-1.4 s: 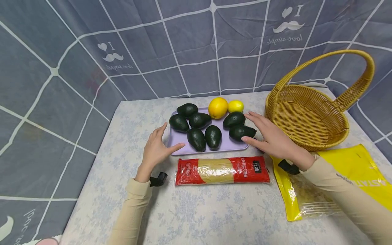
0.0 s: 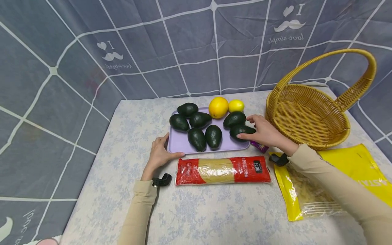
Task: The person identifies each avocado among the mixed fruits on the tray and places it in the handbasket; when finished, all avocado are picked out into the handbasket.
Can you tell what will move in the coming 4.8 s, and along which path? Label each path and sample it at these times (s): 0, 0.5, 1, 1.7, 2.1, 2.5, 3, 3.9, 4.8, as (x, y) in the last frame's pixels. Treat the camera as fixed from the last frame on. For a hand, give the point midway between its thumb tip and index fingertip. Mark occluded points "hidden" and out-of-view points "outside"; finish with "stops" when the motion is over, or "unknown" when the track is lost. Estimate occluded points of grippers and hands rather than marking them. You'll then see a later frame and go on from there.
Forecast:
dark green avocado: (242, 133) (241, 132) (241, 131) (242, 133) (243, 132) (244, 129) (247, 121) (288, 100) (318, 84)
right hand: (241, 128) (240, 130) (238, 132) (239, 135) (240, 134) (241, 129) (243, 122) (285, 97) (319, 79)

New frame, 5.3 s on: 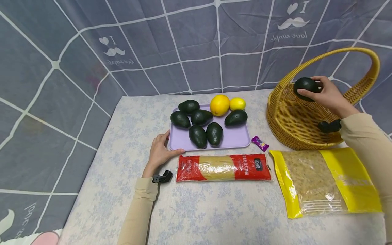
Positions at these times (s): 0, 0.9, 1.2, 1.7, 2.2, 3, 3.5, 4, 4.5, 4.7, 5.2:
dark green avocado: (307, 89) (295, 98) stops
right hand: (305, 83) (293, 94) (294, 94) (296, 95) (298, 93) (304, 91) (320, 88) (282, 95) (241, 98) (236, 101) (232, 106)

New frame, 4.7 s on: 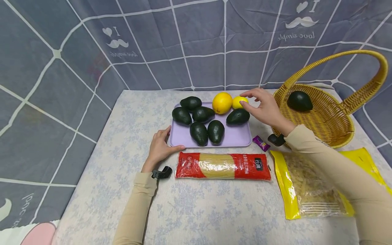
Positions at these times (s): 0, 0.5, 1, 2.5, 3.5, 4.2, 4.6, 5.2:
dark green avocado: (238, 116) (238, 116) (238, 116) (238, 117) (238, 118) (241, 122) (244, 118) (260, 103)
right hand: (240, 99) (235, 105) (234, 109) (235, 116) (235, 118) (236, 122) (239, 118) (259, 102)

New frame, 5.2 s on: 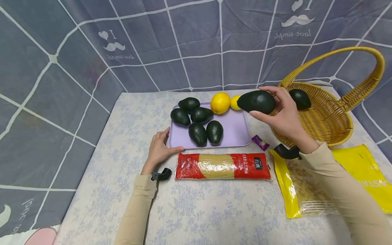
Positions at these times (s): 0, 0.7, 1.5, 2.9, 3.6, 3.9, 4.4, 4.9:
dark green avocado: (257, 103) (322, 92) (324, 91) (315, 109) (314, 110) stops
right hand: (256, 102) (324, 87) (326, 88) (317, 102) (318, 102) (318, 102) (318, 104) (317, 108)

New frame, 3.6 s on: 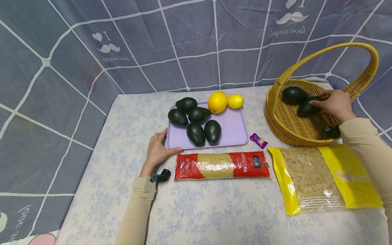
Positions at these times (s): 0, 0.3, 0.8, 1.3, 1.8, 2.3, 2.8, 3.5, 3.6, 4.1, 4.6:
right hand: (315, 99) (314, 99) (314, 100) (314, 105) (315, 106) (284, 110) (236, 118) (214, 120) (213, 120) (210, 123) (208, 125)

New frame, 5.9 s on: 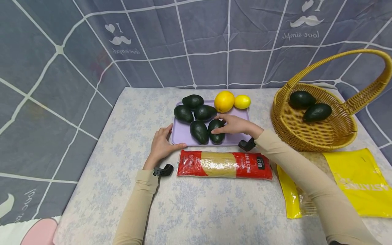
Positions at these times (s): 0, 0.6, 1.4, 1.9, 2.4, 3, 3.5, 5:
dark green avocado: (217, 131) (220, 131) (231, 128) (234, 120) (247, 107) (290, 92) (329, 88) (293, 103)
right hand: (211, 126) (216, 127) (226, 125) (229, 115) (245, 102) (291, 87) (333, 83) (288, 103)

